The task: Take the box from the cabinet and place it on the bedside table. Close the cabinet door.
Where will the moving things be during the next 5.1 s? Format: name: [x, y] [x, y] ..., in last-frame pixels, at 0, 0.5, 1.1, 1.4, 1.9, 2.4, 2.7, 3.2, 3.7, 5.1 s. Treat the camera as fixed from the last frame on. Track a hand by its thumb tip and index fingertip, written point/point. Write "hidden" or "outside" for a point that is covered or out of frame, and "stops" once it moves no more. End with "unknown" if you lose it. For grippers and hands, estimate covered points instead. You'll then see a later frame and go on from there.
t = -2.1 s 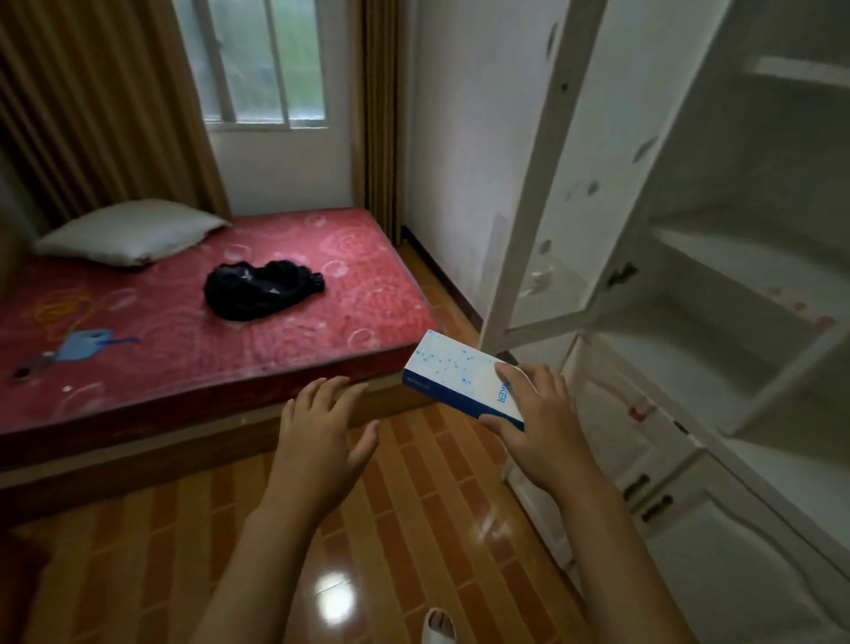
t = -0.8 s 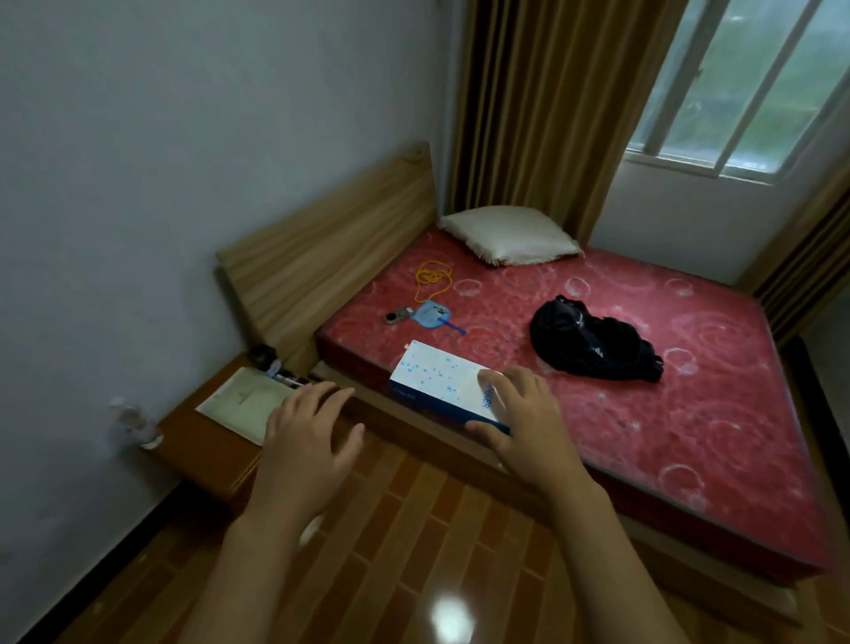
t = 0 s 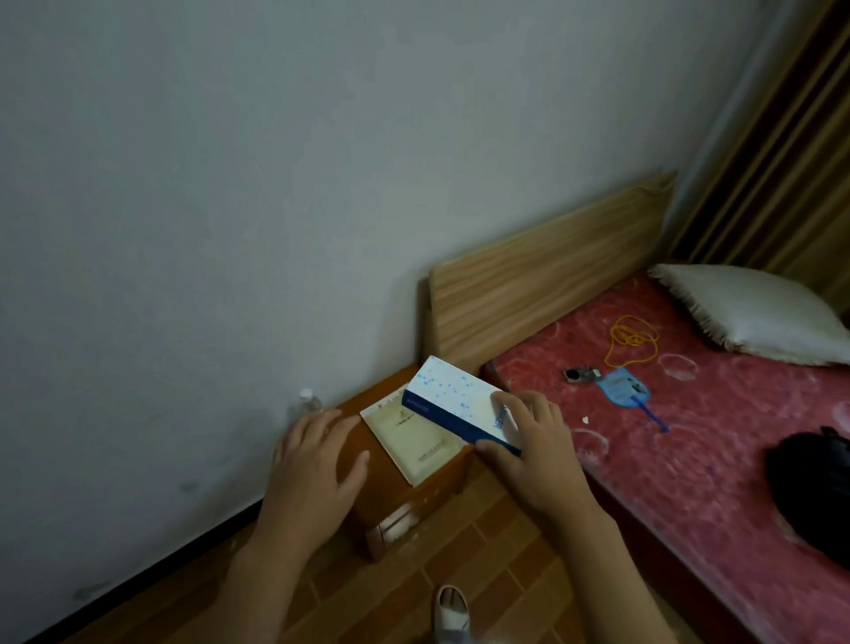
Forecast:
white and blue box: [461, 404] [446, 335] [425, 381] [413, 402] [408, 425] [413, 429] [413, 429] [413, 429] [413, 429] hidden
left hand: [365, 450]/[358, 415] [397, 355]/[386, 343] [388, 379]/[386, 373] [380, 403]/[380, 397] [376, 431]/[376, 425] [377, 411]/[378, 404] [372, 384]/[372, 374] [369, 321]/[362, 310] [378, 274]/[369, 257] [727, 610]/[770, 563]
right hand: [479, 436]/[493, 395] [463, 341]/[472, 324] [431, 386]/[443, 373] [416, 408]/[429, 397] [404, 439]/[421, 424] [408, 425]/[424, 409] [414, 405]/[427, 386] [433, 324]/[443, 303] [440, 283]/[451, 260] outside

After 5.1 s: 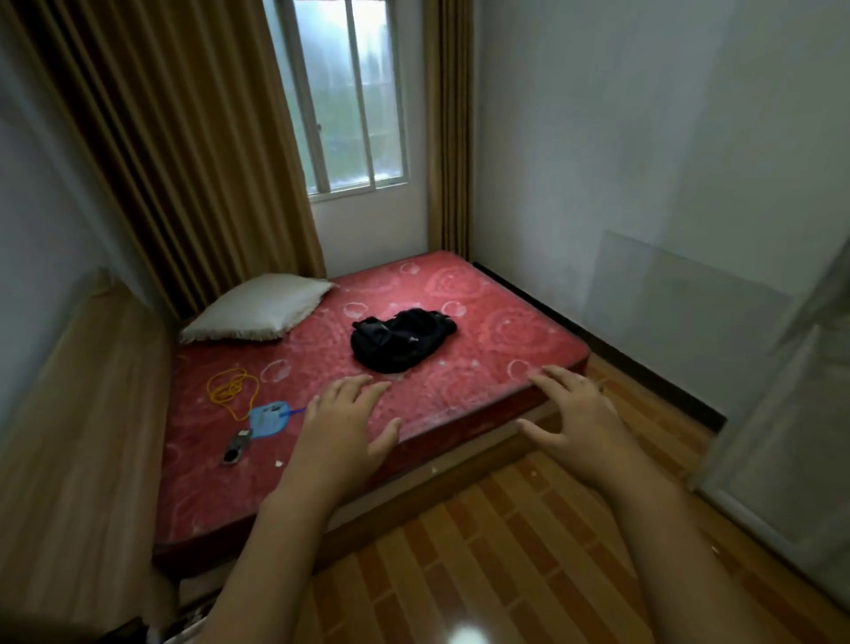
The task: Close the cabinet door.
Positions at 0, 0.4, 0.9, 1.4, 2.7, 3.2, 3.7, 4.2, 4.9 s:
white glass cabinet door with butterfly stickers: [826, 295] [826, 295] [826, 295] [826, 295] outside outside outside outside outside
left hand: [397, 419]/[386, 388] [578, 359]/[561, 325] [754, 323]/[731, 297] [804, 256]/[800, 231] outside outside outside outside outside
right hand: [517, 415]/[530, 367] [695, 377]/[707, 336] outside outside outside outside outside outside outside

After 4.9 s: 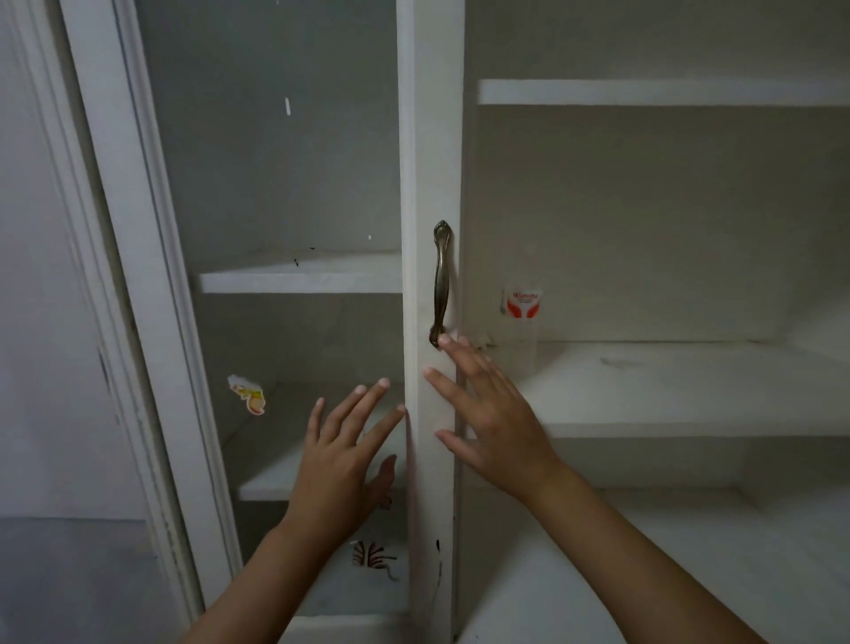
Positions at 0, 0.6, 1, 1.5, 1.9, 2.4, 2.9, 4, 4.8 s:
left hand: [392, 459]/[399, 408] [348, 548]/[357, 481] outside/[330, 640] outside unknown
right hand: [438, 430]/[434, 362] [453, 576]/[474, 481] outside outside unknown

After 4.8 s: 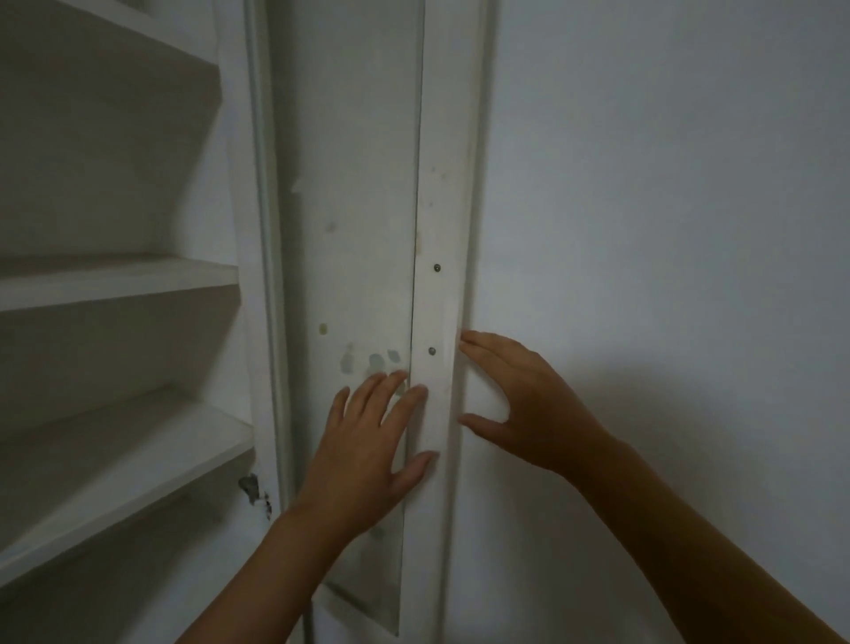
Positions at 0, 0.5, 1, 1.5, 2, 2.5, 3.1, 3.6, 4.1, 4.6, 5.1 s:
white glass cabinet door with small stickers: [359, 279] [360, 305] [273, 316] [196, 288] [140, 246] [117, 239] [97, 239] [103, 254] [99, 258] [102, 262] [111, 261]
left hand: [431, 450]/[416, 388] [414, 475]/[385, 411] [294, 527]/[249, 458] [150, 541]/[69, 483] [34, 534]/outside outside outside outside outside outside outside
right hand: [459, 416]/[465, 341] [432, 428]/[430, 360] [310, 439]/[294, 389] [165, 463]/[132, 390] [59, 481]/outside outside outside outside outside outside outside

